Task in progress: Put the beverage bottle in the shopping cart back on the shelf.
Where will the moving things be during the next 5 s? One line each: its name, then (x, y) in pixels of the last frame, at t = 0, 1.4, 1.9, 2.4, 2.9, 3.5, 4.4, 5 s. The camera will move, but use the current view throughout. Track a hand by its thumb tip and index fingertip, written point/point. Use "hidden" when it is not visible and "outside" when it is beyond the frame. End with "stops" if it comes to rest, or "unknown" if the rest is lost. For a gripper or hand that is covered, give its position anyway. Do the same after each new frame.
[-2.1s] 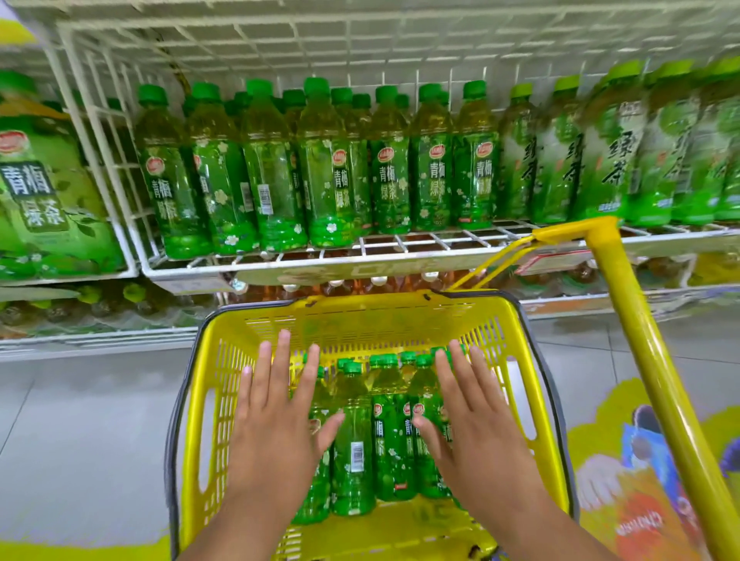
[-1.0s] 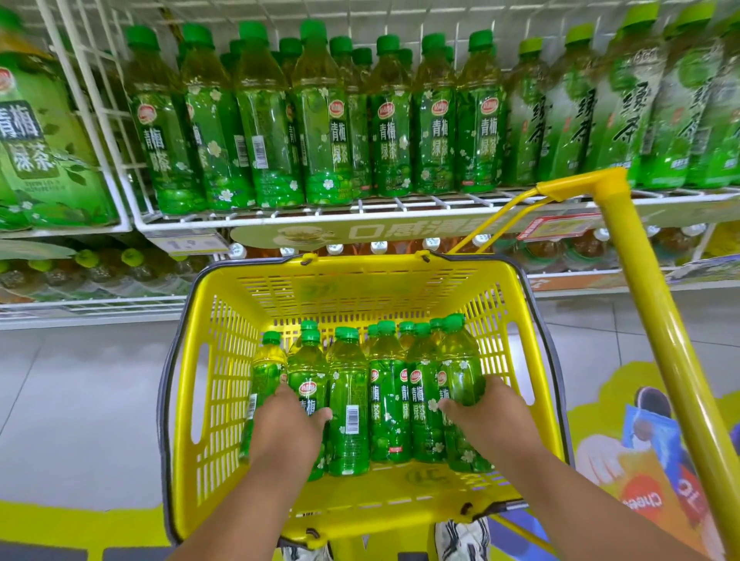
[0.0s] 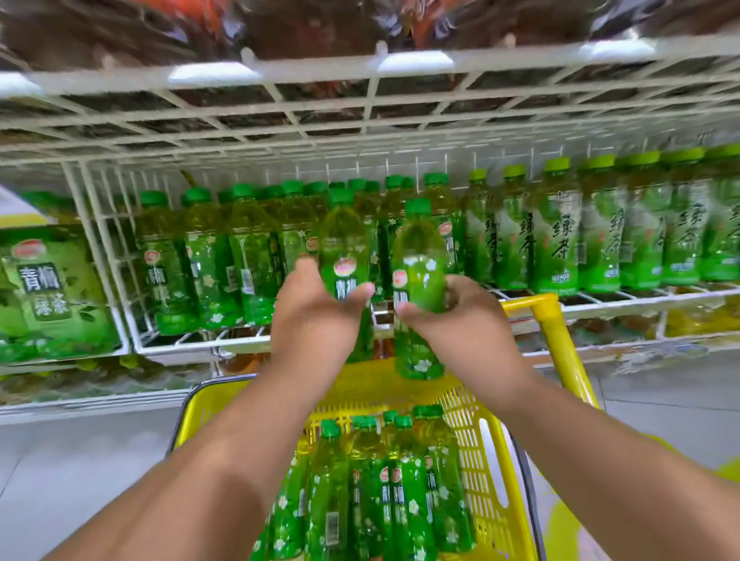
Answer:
green plum tea bottle: (345, 275) (345, 245) stops
green plum tea bottle: (419, 289) (387, 244) stops
green plum tea bottle: (330, 492) (330, 492) (330, 492) (330, 492) (330, 492) (314, 503) (344, 313) (434, 245)
green plum tea bottle: (370, 488) (370, 488) (370, 488) (370, 488) (370, 488) (361, 510) (425, 357) (492, 230)
left hand: (371, 277)/(324, 270) (367, 276)/(320, 254) (357, 354)/(321, 296) (350, 470)/(316, 404) (357, 524)/(300, 464) (330, 513)/(284, 491) (386, 332)/(339, 313) (468, 253)/(427, 253)
right hand: (399, 299)/(419, 299) (371, 279)/(413, 243) (388, 347)/(410, 287) (372, 461)/(388, 394) (351, 471)/(388, 424) (330, 506)/(362, 444) (405, 348)/(440, 310) (477, 199)/(516, 174)

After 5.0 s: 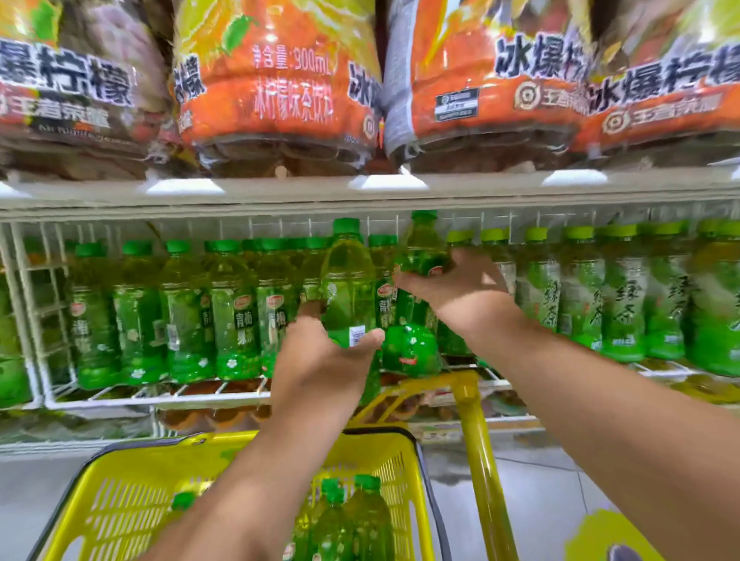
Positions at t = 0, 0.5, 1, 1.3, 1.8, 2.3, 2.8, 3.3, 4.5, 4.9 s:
green plum tea bottle: (349, 310) (369, 298) (369, 298) (362, 298) stops
green plum tea bottle: (173, 523) (173, 523) (173, 523) (173, 523) (173, 523) (173, 523) (173, 523) (173, 523) (173, 545) (186, 524)
green plum tea bottle: (333, 530) (333, 530) (333, 530) (333, 530) (333, 530) (333, 530) (333, 530) (333, 530) outside (308, 559)
left hand: (379, 321)/(341, 317) (392, 315)/(350, 305) (391, 316)/(344, 304) (380, 322)/(341, 313) (364, 358)/(334, 327) (289, 432)/(271, 371) (200, 552)/(182, 483) outside/(152, 538) outside outside/(149, 539)
right hand: (394, 266)/(443, 240) (403, 291)/(439, 269) (398, 296)/(434, 266) (415, 296)/(439, 282) (406, 312)/(434, 301) (338, 403)/(366, 342) (282, 538)/(313, 461) outside/(333, 504) outside outside/(317, 550)

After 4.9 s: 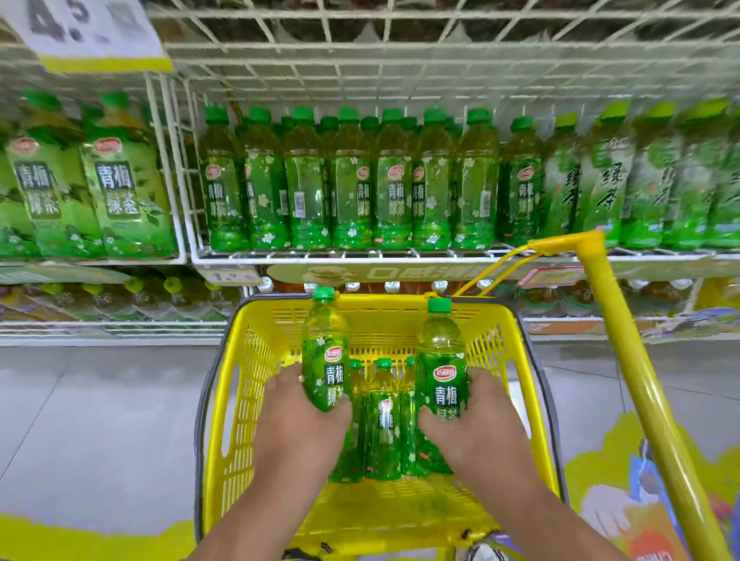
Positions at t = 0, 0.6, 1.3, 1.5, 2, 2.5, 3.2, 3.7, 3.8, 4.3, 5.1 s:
green plum tea bottle: (326, 361) (469, 191) (529, 165) (523, 177) stops
green plum tea bottle: (442, 385) (565, 191) (640, 149) (629, 170) (601, 149) (568, 172) stops
green plum tea bottle: (327, 407) (327, 407) (327, 407) (327, 407) (327, 407) (327, 407) (327, 407) (327, 407) (327, 407) (315, 404) (300, 363)
green plum tea bottle: (466, 402) (466, 402) (466, 402) (466, 402) (466, 402) (466, 402) (466, 402) (466, 402) (466, 402) (466, 409) (427, 388)
left hand: (345, 391)/(305, 363) (506, 223)/(457, 191) (554, 197)/(513, 173) (545, 202)/(503, 178) (535, 194)/(508, 186) (488, 217)/(471, 212) (393, 314)/(370, 266) (326, 412)/(308, 362) (323, 423)/(307, 373) (329, 415)/(300, 401) (322, 377)/(286, 357)
right hand: (421, 410)/(454, 376) (554, 221)/(577, 196) (632, 179)/(643, 172) (630, 180)/(631, 174) (591, 159)/(612, 157) (552, 199)/(583, 183) (480, 298)/(507, 236) (436, 389)/(462, 334) (435, 399)/(459, 343) (446, 418)/(480, 401) (404, 395)/(439, 389)

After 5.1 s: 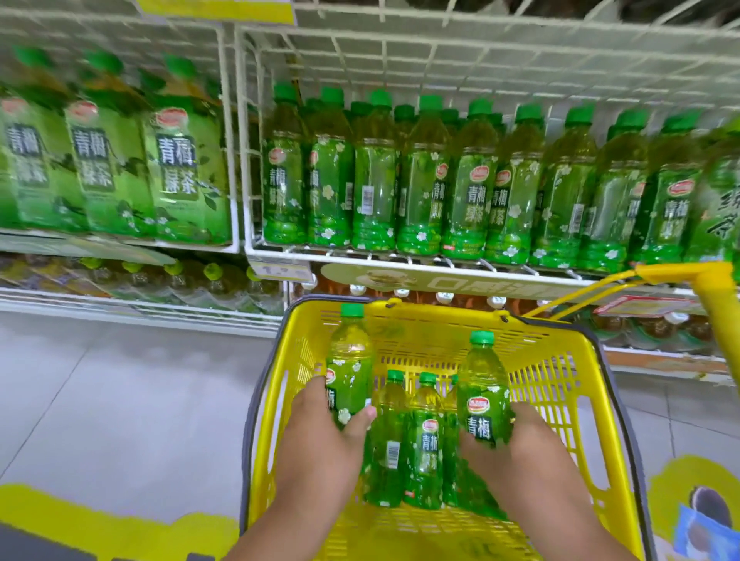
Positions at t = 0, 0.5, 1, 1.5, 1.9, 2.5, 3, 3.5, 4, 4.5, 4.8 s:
green plum tea bottle: (348, 382) (256, 229) (278, 154) (290, 156) (284, 164) stops
green plum tea bottle: (483, 422) (375, 265) (358, 154) (348, 164) (337, 165) stops
green plum tea bottle: (388, 440) (388, 440) (388, 440) (388, 440) (388, 440) (388, 440) (388, 440) (388, 440) (376, 432) (380, 414) (406, 363)
green plum tea bottle: (424, 442) (424, 442) (424, 442) (424, 442) (424, 442) (424, 442) (424, 442) (424, 442) (411, 433) (435, 431) (471, 372)
left hand: (370, 399)/(328, 371) (295, 252)/(253, 235) (304, 179)/(260, 170) (321, 188)/(256, 163) (321, 207)/(255, 153) (374, 343)/(331, 269) (414, 422)/(383, 355) (415, 439)/(385, 375) (388, 433)/(367, 418) (399, 424)/(363, 384) (438, 376)/(404, 334)
right hand: (459, 429)/(501, 427) (346, 289)/(391, 267) (328, 170)/(372, 172) (322, 181)/(376, 160) (326, 193)/(385, 150) (405, 349)/(436, 283) (456, 428)/(476, 369) (424, 431)/(447, 386) (398, 439)/(425, 421) (420, 439)/(457, 407) (445, 387)/(487, 347)

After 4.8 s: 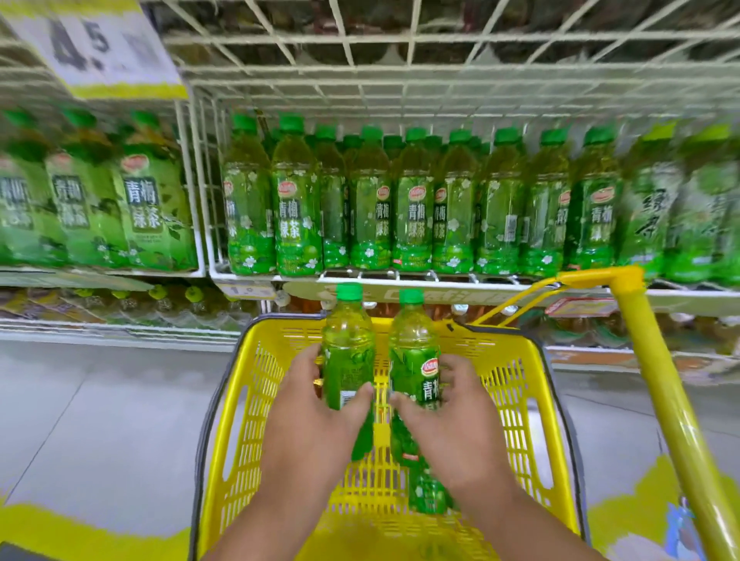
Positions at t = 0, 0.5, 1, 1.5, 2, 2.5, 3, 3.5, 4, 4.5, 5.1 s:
green plum tea bottle: (348, 370) (346, 224) (352, 193) (346, 192) (339, 199) stops
green plum tea bottle: (415, 377) (409, 223) (401, 189) (394, 195) (384, 193) stops
green plum tea bottle: (428, 480) (428, 480) (428, 480) (428, 480) (428, 480) (428, 480) (428, 480) (428, 480) (425, 444) (409, 427) (441, 278)
green plum tea bottle: (462, 446) (462, 446) (462, 446) (462, 446) (462, 446) (462, 446) (462, 446) (462, 446) (455, 444) (454, 435) (497, 297)
left hand: (377, 381)/(341, 344) (374, 236)/(314, 206) (370, 203)/(327, 199) (361, 208)/(321, 202) (361, 268)/(335, 212) (406, 347)/(387, 287) (418, 418)/(404, 360) (441, 448)/(421, 392) (438, 451)/(416, 447) (421, 436)/(401, 425) (452, 300)/(402, 281)
right hand: (388, 391)/(428, 353) (385, 243)/(427, 220) (382, 200)/(422, 193) (374, 213)/(421, 188) (400, 267)/(442, 219) (437, 371)/(470, 314) (443, 418)/(468, 367) (451, 440)/(476, 408) (442, 444)/(462, 438) (435, 438)/(462, 426) (461, 311)/(502, 306)

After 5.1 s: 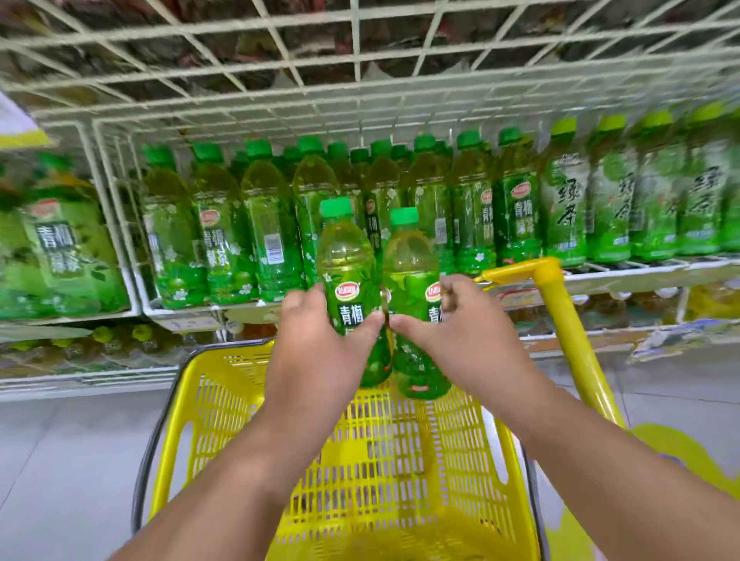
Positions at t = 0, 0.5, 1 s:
green plum tea bottle: (350, 291) (363, 200) (371, 206)
green plum tea bottle: (414, 303) (427, 201) (421, 203)
left hand: (379, 310)/(334, 296) (390, 222)/(344, 223) (384, 226)/(346, 202)
right hand: (389, 320)/(426, 310) (401, 214)/(439, 208) (400, 212)/(434, 203)

